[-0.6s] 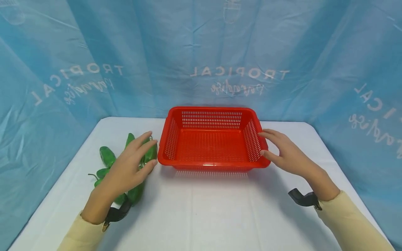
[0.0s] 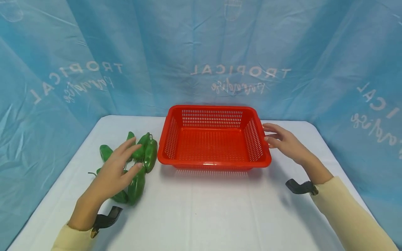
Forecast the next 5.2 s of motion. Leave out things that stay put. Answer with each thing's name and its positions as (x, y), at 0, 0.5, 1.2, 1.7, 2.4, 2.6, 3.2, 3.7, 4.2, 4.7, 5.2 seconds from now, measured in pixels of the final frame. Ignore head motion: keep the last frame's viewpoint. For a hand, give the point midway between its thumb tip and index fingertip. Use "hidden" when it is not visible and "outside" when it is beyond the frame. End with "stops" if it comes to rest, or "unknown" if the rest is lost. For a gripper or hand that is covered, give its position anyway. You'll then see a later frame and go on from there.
green pepper: (107, 153) (107, 153) (107, 153) (107, 153) (107, 153) (110, 156) (113, 153) (113, 152) (113, 152) (107, 144) (111, 117)
left hand: (143, 156) (134, 158) (112, 156) (104, 147) (97, 147) (104, 149) (115, 146) (115, 144) (114, 146) (106, 137) (110, 111)

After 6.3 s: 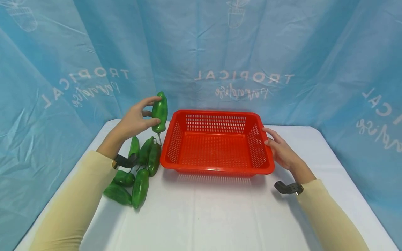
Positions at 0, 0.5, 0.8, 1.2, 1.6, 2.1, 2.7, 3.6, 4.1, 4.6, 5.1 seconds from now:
green pepper: (160, 112) (176, 112) (191, 113) (206, 114) (217, 116) (230, 122) (236, 130) (236, 137) (238, 139) (238, 145) (237, 145)
left hand: (161, 109) (179, 110) (194, 110) (209, 111) (221, 114) (235, 120) (240, 127) (241, 132) (241, 135) (242, 141) (242, 140)

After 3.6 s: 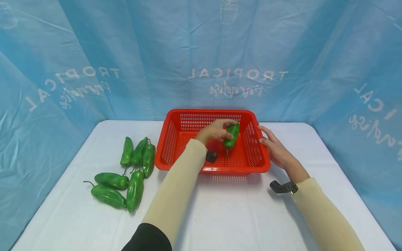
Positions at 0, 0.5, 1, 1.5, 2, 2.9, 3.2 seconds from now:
green pepper: (232, 135) (233, 138) (233, 143) (233, 143) (234, 145) (237, 145) (238, 144)
left hand: (236, 131) (237, 133) (237, 139) (237, 139) (236, 140) (239, 140) (236, 133)

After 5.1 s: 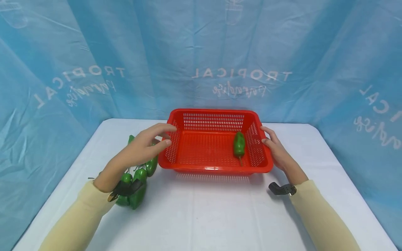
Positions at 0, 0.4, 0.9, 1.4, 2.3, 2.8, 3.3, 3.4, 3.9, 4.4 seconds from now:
green pepper: (117, 197) (117, 197) (117, 197) (117, 197) (116, 196) (116, 187) (111, 172) (111, 170) (117, 173) (124, 171)
left hand: (175, 137) (153, 149) (128, 162) (111, 173) (115, 197) (115, 192) (112, 174) (112, 171) (121, 173) (126, 170)

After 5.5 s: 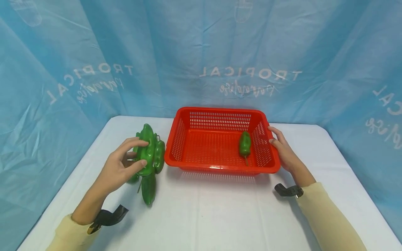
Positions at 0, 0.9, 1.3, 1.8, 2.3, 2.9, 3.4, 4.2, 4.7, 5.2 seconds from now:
green pepper: (146, 150) (195, 132) (219, 126) (221, 126) (224, 126) (234, 127) (231, 128) (224, 135) (225, 137) (223, 139)
left hand: (148, 153) (199, 137) (223, 131) (225, 131) (229, 126) (240, 128) (237, 128) (231, 134) (231, 136) (228, 138)

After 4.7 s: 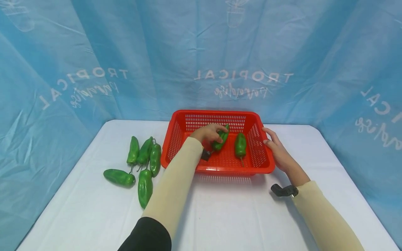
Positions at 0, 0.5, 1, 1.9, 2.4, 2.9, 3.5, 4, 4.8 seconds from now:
green pepper: (220, 139) (218, 141) (220, 142) (231, 148) stops
left hand: (226, 137) (223, 139) (222, 137) (233, 142) (235, 142) (232, 146) (228, 130) (213, 132) (149, 147)

